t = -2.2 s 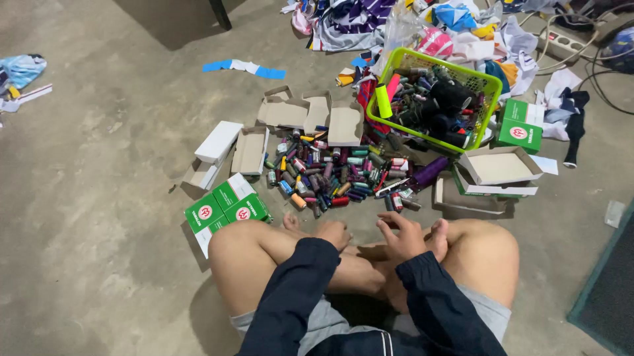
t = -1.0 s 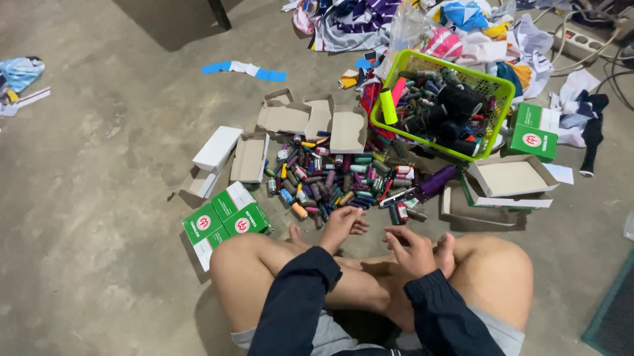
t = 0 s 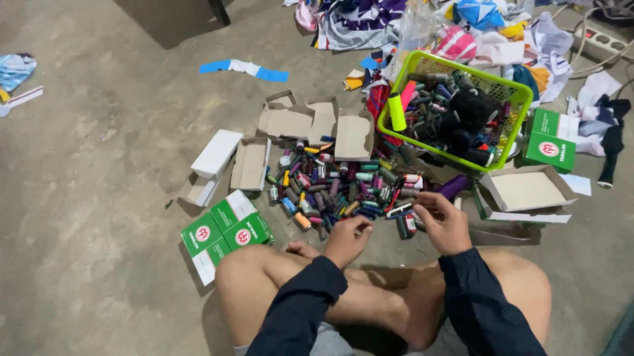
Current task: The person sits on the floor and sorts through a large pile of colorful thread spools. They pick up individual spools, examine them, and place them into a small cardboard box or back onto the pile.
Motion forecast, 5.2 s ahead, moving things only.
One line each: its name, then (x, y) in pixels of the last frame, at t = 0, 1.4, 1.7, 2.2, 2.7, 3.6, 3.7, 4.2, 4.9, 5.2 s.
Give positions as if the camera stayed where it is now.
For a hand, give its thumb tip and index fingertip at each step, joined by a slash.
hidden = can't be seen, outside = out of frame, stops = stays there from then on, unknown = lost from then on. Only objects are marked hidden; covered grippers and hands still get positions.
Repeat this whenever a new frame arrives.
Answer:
shallow cardboard box tray: (354, 136) (354, 136) (354, 136) (356, 150) (374, 185) (367, 252) (367, 251) (368, 247) (368, 240) (367, 240)
left hand: (369, 225)/(372, 225) (346, 192)/(349, 190) (348, 192)/(354, 191) (350, 193)/(355, 192) (378, 212)/(359, 203) (345, 240)/(343, 229) (345, 239)/(334, 224) (338, 247)/(326, 230) (342, 241)/(336, 231) (340, 242)/(333, 228)
right hand: (417, 206)/(417, 194) (414, 208)/(413, 199) (371, 187)/(369, 169) (374, 168)/(377, 174) (393, 220)/(395, 217) (400, 244)/(409, 232) (400, 241)/(410, 230) (406, 241)/(409, 230) (395, 242)/(403, 232) (393, 243)/(398, 232)

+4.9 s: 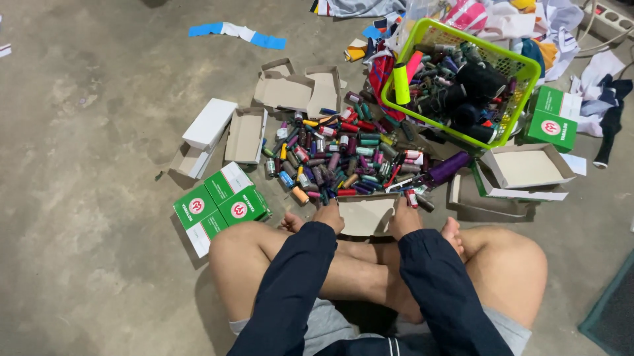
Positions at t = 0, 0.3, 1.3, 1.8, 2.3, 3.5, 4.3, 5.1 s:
slim purple thread spool: hidden hidden (363, 154) (363, 154) (363, 154) (362, 163) (355, 187) (355, 192)
left hand: (339, 216)/(333, 206) (337, 217)/(330, 204) (348, 216)/(349, 213) (329, 189)/(330, 189) (343, 214)/(345, 213) (347, 216)/(345, 213) (349, 190)/(352, 181) (351, 194)/(352, 190)
right hand: (392, 218)/(400, 209) (390, 219)/(395, 209) (407, 183)/(408, 171) (394, 197)/(391, 190) (369, 203)/(368, 197) (376, 182)/(376, 173) (364, 204)/(366, 190) (363, 197)/(363, 191)

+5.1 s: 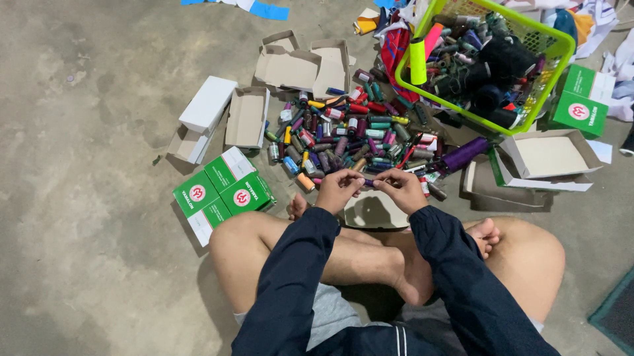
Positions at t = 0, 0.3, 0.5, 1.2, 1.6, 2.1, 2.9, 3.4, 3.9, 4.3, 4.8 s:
slim purple thread spool: (368, 183) (375, 189) (373, 189) (366, 189) (350, 197) stops
slim blue thread spool: hidden hidden hidden hidden hidden hidden hidden hidden (360, 178) (374, 161) (378, 171)
left hand: (360, 181)/(361, 177) (365, 186)/(366, 181) (352, 175)/(352, 171) (339, 178)/(335, 186) (343, 200)/(341, 196) (343, 201)/(342, 196) (336, 186)/(335, 181) (340, 185)/(335, 194) (356, 188)/(351, 184) (350, 179)/(343, 164) (338, 175)/(339, 177)
right hand: (373, 185)/(373, 179) (388, 169)/(384, 173) (396, 165)/(394, 164) (370, 185)/(372, 178) (355, 195)/(354, 194) (357, 200)/(349, 188) (373, 196)/(368, 190) (372, 197)/(368, 192) (372, 179)/(370, 171) (383, 171)/(384, 160) (388, 174)/(390, 169)

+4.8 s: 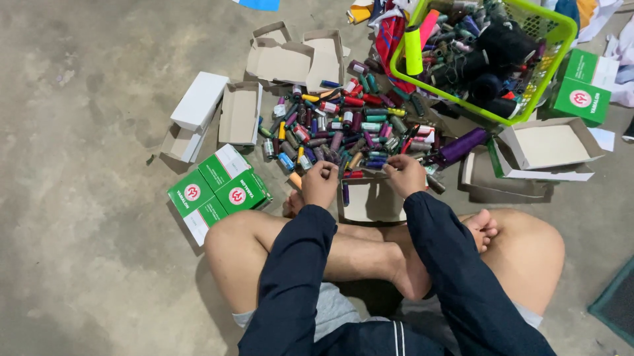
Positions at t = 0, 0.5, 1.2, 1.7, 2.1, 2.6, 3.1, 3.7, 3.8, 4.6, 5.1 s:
left hand: (334, 170)/(335, 172) (327, 165)/(330, 167) (347, 174)/(351, 179) (339, 177)/(337, 162) (350, 161)/(352, 154) (344, 152)/(347, 147) (339, 146)/(341, 144) (352, 151)/(350, 139) (353, 152)/(351, 140) (358, 162)/(356, 145) (355, 161)/(356, 148)
right hand: (385, 167)/(388, 162) (401, 155)/(409, 149) (375, 171)/(376, 157) (377, 169)/(378, 156) (382, 161)/(376, 150) (381, 174)/(371, 153) (388, 160)/(385, 150) (384, 162)/(381, 159) (387, 161)/(382, 158) (384, 162)/(388, 143) (380, 164)/(382, 145)

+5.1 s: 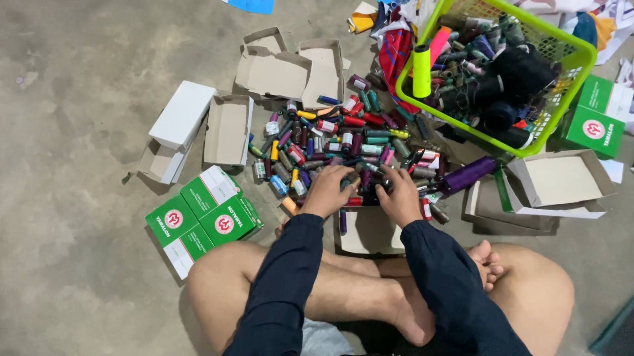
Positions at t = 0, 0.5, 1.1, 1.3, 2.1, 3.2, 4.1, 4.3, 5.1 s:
maroon thread spool with teal tip: hidden hidden hidden hidden (333, 153) (363, 212) (371, 211) (365, 207) (352, 194)
left hand: (352, 186)/(353, 171) (340, 176)/(340, 166) (317, 168)/(317, 158) (320, 171)/(319, 165) (329, 162)/(328, 153) (358, 219)/(361, 207) (363, 221)/(365, 210) (355, 210)/(355, 200) (355, 202)/(354, 192)
right hand: (379, 188)/(381, 168) (377, 189)/(377, 179) (379, 187)/(373, 171) (382, 184)/(377, 167) (392, 182)/(394, 161) (379, 219)/(379, 208) (393, 209)/(400, 198) (463, 175)/(487, 176) (455, 170)/(482, 173)

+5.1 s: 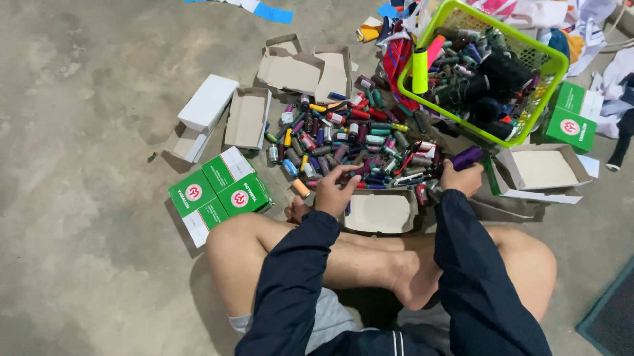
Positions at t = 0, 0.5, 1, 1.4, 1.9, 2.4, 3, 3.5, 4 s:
maroon thread spool with teal tip: (356, 172) (353, 166) (356, 174) (355, 174) (360, 175) (363, 180) (362, 178) (372, 181) (386, 195)
large purple thread spool: (463, 160) (445, 158) (404, 169) (439, 166) (498, 163) (578, 175) (558, 173) (436, 214) (422, 166)
left hand: (358, 179)/(358, 170) (351, 172)/(352, 165) (358, 178)/(359, 171) (357, 178)/(358, 171) (363, 179)/(365, 176) (366, 185)/(367, 181) (364, 183)/(366, 180) (365, 184)/(370, 179) (378, 196)/(383, 190)
right hand: (447, 163)/(472, 166) (441, 165)/(454, 158) (417, 177)/(401, 160) (457, 161)/(430, 157) (518, 159)/(475, 146) (600, 186)/(552, 152) (582, 180)/(526, 155) (455, 219)/(414, 204) (428, 159)/(418, 171)

